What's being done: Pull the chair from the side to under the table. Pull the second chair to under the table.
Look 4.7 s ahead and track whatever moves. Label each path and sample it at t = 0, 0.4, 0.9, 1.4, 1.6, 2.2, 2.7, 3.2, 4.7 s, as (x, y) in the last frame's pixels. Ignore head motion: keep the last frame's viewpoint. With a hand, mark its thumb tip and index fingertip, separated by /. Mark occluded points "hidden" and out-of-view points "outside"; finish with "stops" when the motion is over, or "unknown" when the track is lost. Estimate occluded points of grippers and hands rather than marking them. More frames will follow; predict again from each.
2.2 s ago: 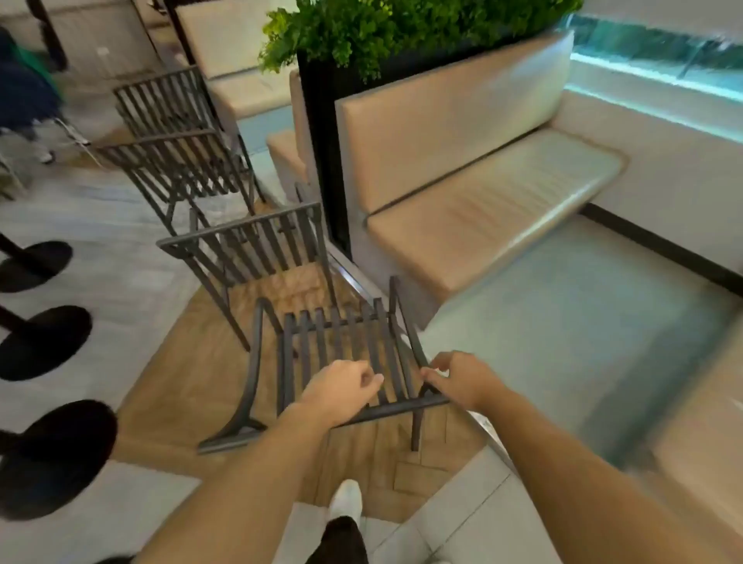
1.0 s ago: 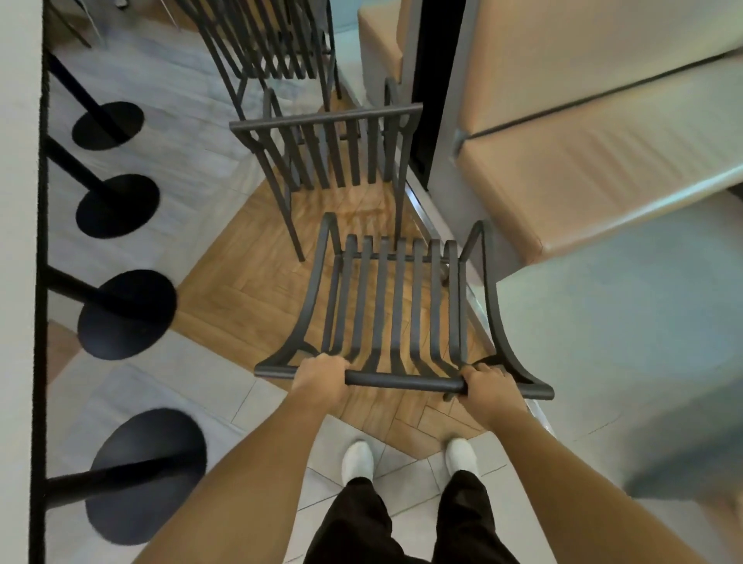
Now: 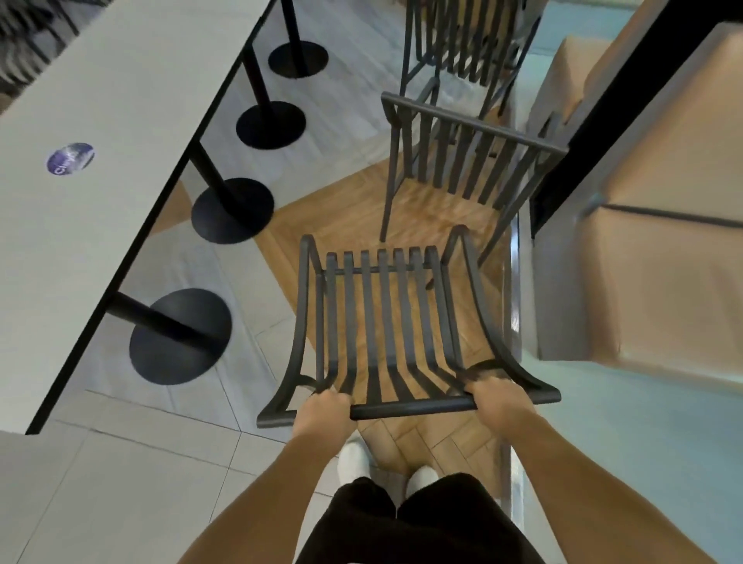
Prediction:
dark gray slatted armchair: (389, 335) (374, 315) (350, 319) (313, 317) (301, 303) (257, 288) (223, 300) (216, 305) (215, 308)
dark gray slatted armchair: (464, 163) (464, 163) (464, 163) (464, 163) (464, 163) (464, 163) (464, 163) (464, 163) (467, 145)
left hand: (345, 407)/(345, 408) (345, 399)/(349, 395) (362, 409)/(365, 402) (343, 386)/(341, 380) (331, 370)/(332, 365) (296, 330)/(293, 327) (251, 332)/(251, 334) (255, 315)/(242, 328) (446, 98)/(439, 101)
right hand: (478, 400)/(468, 394) (472, 355)/(458, 357) (447, 311)/(433, 317) (407, 273)/(388, 283) (388, 259)/(371, 270) (328, 230)/(320, 240) (280, 231)/(272, 243) (271, 238)/(259, 244) (482, 110)/(487, 125)

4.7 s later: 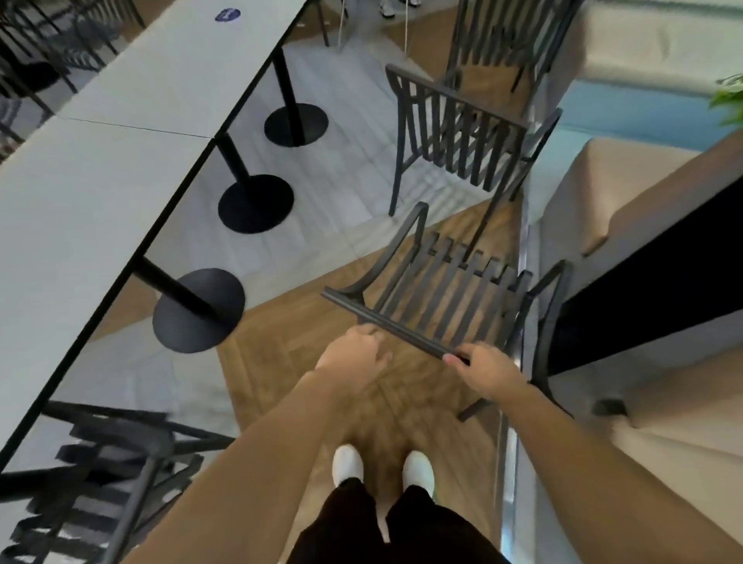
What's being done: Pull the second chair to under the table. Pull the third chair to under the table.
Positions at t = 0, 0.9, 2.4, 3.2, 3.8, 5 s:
dark gray slatted armchair: (453, 297) (448, 319) (289, 337) (257, 326) (247, 325) (179, 330)
left hand: (389, 349)/(385, 335) (372, 330)/(374, 330) (290, 371)/(291, 372) (239, 325)/(239, 328) (258, 303)/(243, 316) (416, 101)/(409, 114)
right hand: (445, 354)/(456, 359) (474, 373)/(463, 367) (345, 282)/(327, 294) (281, 247)/(264, 258) (275, 260)/(259, 255) (473, 95)/(472, 104)

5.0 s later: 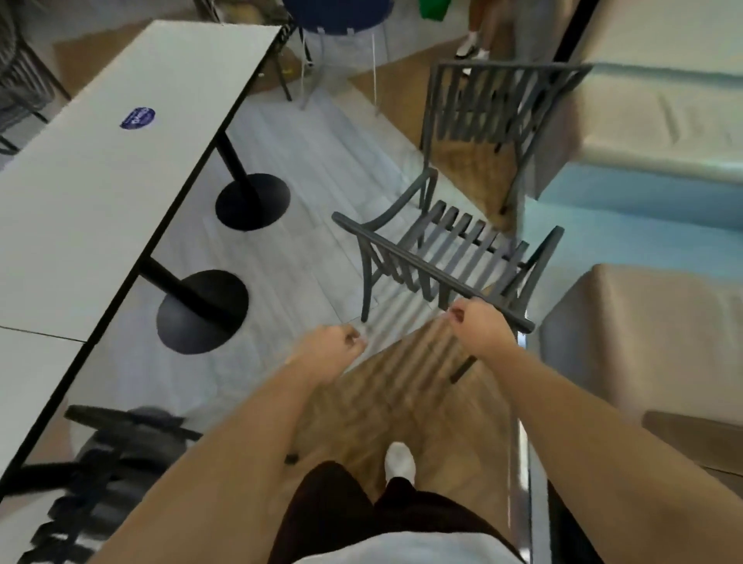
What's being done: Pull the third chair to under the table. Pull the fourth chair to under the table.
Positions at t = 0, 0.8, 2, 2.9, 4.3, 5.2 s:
dark gray slatted armchair: (447, 256) (451, 227) (437, 224) (349, 248) (231, 284) (228, 332)
left hand: (365, 337)/(358, 340) (401, 260)/(403, 240) (387, 259)/(400, 262) (355, 308)/(354, 300) (270, 327)/(268, 312) (332, 168)/(328, 183)
right hand: (451, 313)/(450, 316) (462, 301)/(471, 293) (488, 284)/(474, 281) (429, 256)/(413, 263) (315, 245)/(298, 253) (380, 141)/(388, 145)

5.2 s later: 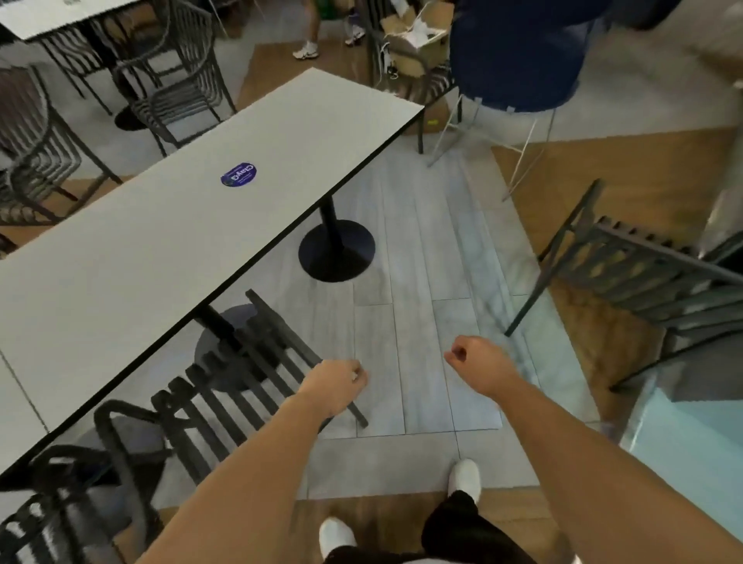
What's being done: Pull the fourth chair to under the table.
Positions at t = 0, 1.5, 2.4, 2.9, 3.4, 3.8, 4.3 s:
dark gray slatted armchair: (650, 279) (729, 197) (688, 235) (602, 243) (532, 259) (487, 279) (461, 283)
left hand: (365, 372)/(357, 380) (662, 247)/(662, 232) (624, 265)/(624, 269) (578, 290)/(575, 288) (540, 318)/(536, 314) (522, 339)/(517, 335) (502, 338)/(495, 333)
right hand: (448, 353)/(458, 363) outside outside (691, 280)/(680, 284) (630, 276)/(619, 282) (589, 276)/(577, 279) (563, 269)/(552, 272)

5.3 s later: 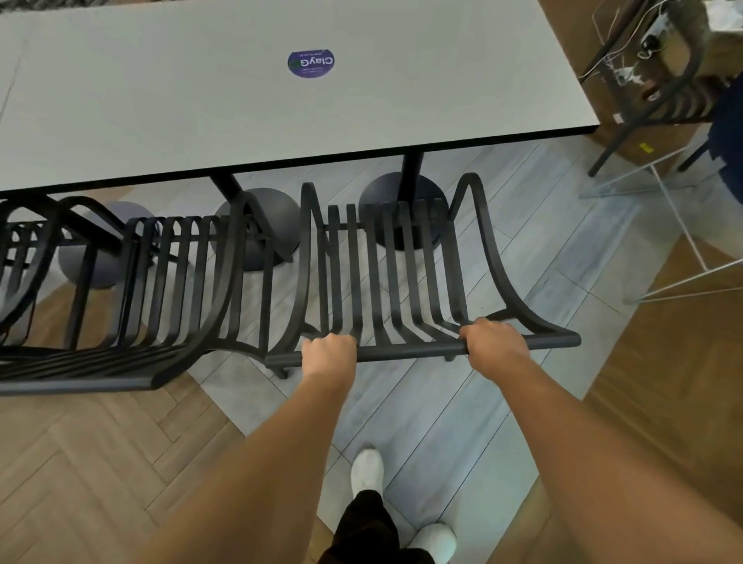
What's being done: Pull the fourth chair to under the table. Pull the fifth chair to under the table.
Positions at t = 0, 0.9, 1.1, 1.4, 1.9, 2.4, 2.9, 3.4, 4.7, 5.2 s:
dark gray slatted armchair: (392, 279) (411, 241) (412, 246) (417, 243) (408, 229) stops
left hand: (334, 358)/(344, 351) (351, 284)/(359, 282) (378, 295)/(369, 274) (475, 282)/(443, 259) (604, 162)/(583, 171) (626, 32)/(605, 54) outside outside outside outside
right hand: (478, 349)/(469, 340) (479, 292)/(469, 285) (469, 294)/(470, 284) (525, 269)/(533, 273) (657, 158)/(657, 172) (685, 20)/(689, 36) outside outside outside outside

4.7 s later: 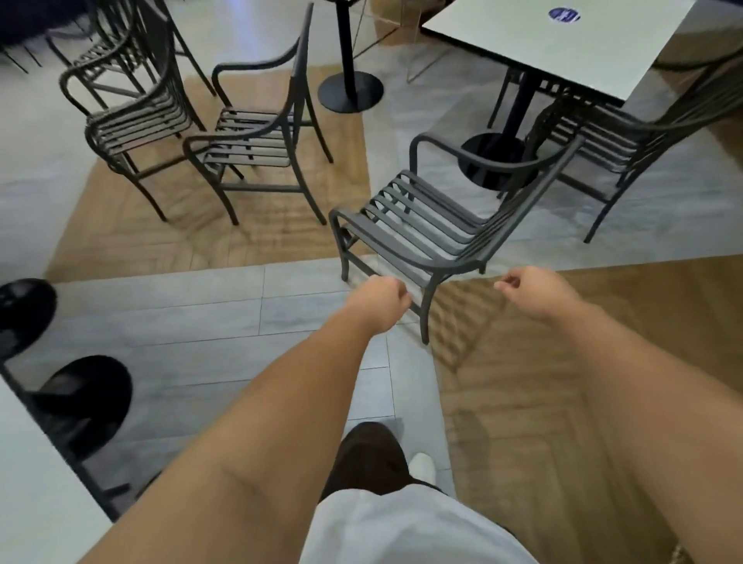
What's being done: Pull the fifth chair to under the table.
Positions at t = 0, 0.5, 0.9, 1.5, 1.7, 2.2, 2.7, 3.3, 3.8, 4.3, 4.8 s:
dark gray slatted armchair: (435, 221) (435, 221) (435, 221) (428, 243) (427, 243) (415, 248) (390, 263) (347, 277) (328, 309) (325, 358) (307, 375)
left hand: (407, 291)/(400, 302) (435, 208)/(427, 223) (460, 181)/(456, 195) (533, 198)/(513, 218) (522, 223)/(509, 224) (494, 235)/(488, 223) (465, 257)/(460, 243) (423, 269)/(415, 254) (423, 259)/(408, 252) (421, 281)/(405, 279) (399, 305)/(379, 299)
right hand: (496, 283)/(504, 290) (503, 191)/(509, 198) (508, 167)/(513, 171) (530, 186)/(534, 192) (540, 203)/(529, 197) (530, 198)/(523, 203) (497, 209)/(489, 213) (445, 206)/(441, 213) (405, 198)/(405, 206) (375, 230)/(372, 239) (352, 249)/(351, 256)

